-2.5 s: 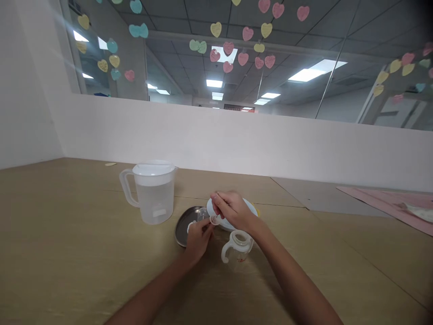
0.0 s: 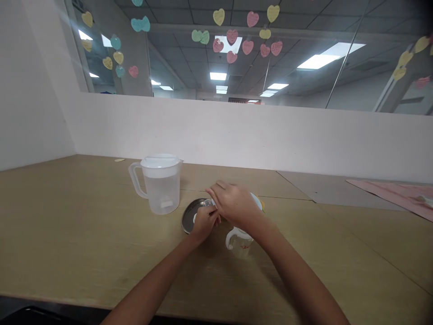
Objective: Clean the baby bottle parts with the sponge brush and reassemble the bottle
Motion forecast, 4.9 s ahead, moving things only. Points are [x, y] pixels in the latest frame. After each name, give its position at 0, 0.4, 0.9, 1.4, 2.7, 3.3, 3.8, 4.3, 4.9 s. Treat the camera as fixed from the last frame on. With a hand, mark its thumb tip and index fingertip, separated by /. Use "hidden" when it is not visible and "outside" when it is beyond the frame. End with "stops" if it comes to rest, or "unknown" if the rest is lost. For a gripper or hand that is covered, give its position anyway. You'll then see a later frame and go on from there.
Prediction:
clear baby bottle with white handles: [241, 242] [241, 242] [241, 242] [241, 242] [241, 242] [242, 235] [238, 231] [235, 228] [235, 231]
clear nipple with weighted straw: hidden [226, 211] [219, 207] [216, 206] [229, 201] [246, 170] [244, 172] [241, 179] [236, 215]
thin wire straw brush: hidden [239, 178] [244, 188] hidden hidden [233, 205] [233, 205] [233, 205] hidden
left hand: [218, 210]/[218, 222] [224, 212]/[222, 227] [225, 210]/[228, 209] [225, 210]/[227, 215] [233, 222]/[237, 230] [246, 247]/[237, 219] [241, 240]/[236, 214] [233, 232]/[230, 208] [200, 214]/[206, 210]
right hand: [210, 194]/[211, 197] [273, 167]/[253, 166] [248, 177]/[247, 176] [221, 212]/[219, 214] [232, 202]/[230, 205] [248, 167]/[243, 167] [244, 174]/[244, 174] [241, 187]/[234, 175] [242, 218]/[240, 205]

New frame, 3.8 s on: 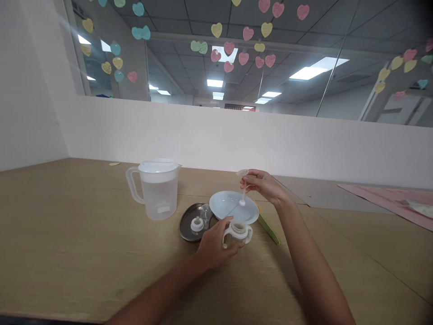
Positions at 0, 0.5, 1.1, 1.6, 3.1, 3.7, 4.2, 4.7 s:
clear nipple with weighted straw: [243, 177] [241, 185] [235, 220] [235, 219] [236, 224] [236, 224] hidden hidden
white bottle collar ring: [197, 224] [197, 224] hidden hidden [217, 203] [216, 203] [217, 222] [213, 212]
left hand: [241, 246]/[235, 220] [233, 238]/[230, 213] [199, 220]/[204, 215] [196, 220]/[202, 219] [209, 211]/[206, 201] [209, 209]/[209, 203] [212, 221]/[207, 220] unknown
right hand: [243, 179]/[243, 179] [240, 192]/[234, 180] [241, 224]/[239, 210] [237, 228]/[236, 212] [213, 213]/[212, 202] [213, 212]/[212, 201] [217, 234]/[213, 223] [210, 228]/[206, 217]

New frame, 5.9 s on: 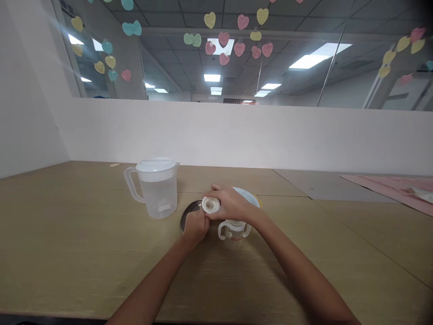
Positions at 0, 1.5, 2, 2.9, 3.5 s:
clear baby bottle with white handles: [235, 232] [232, 229] [232, 229] [233, 230] [222, 234]
white bottle collar ring: [211, 205] [234, 218] stops
right hand: [210, 213]/[211, 208] [239, 214]/[231, 213] [243, 211]/[233, 216] [234, 210]/[233, 213] [233, 212]/[233, 208]

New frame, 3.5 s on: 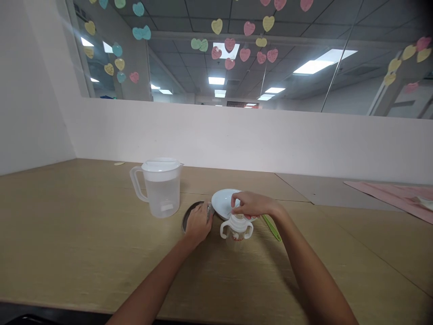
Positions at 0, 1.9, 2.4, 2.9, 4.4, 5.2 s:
clear dome bottle cap: [209, 210] [213, 207] [219, 204] [240, 197] [239, 212] [241, 215]
right hand: [235, 214]/[235, 210] [212, 213]/[200, 204] [228, 213]/[209, 194] [239, 205]/[233, 189] [234, 222]/[237, 210] [226, 221]/[239, 214]

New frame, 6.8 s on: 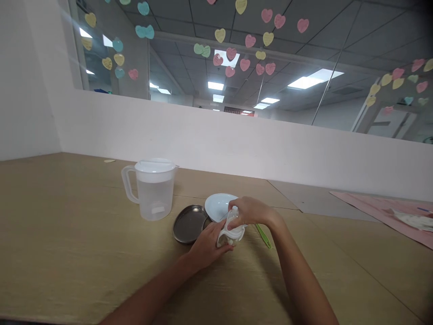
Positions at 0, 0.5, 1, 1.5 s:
clear dome bottle cap: [234, 217] [237, 207] [235, 207] [231, 212]
right hand: [230, 230]/[230, 213] [239, 221]/[230, 205] [235, 214]/[235, 205] [236, 221]/[231, 216]

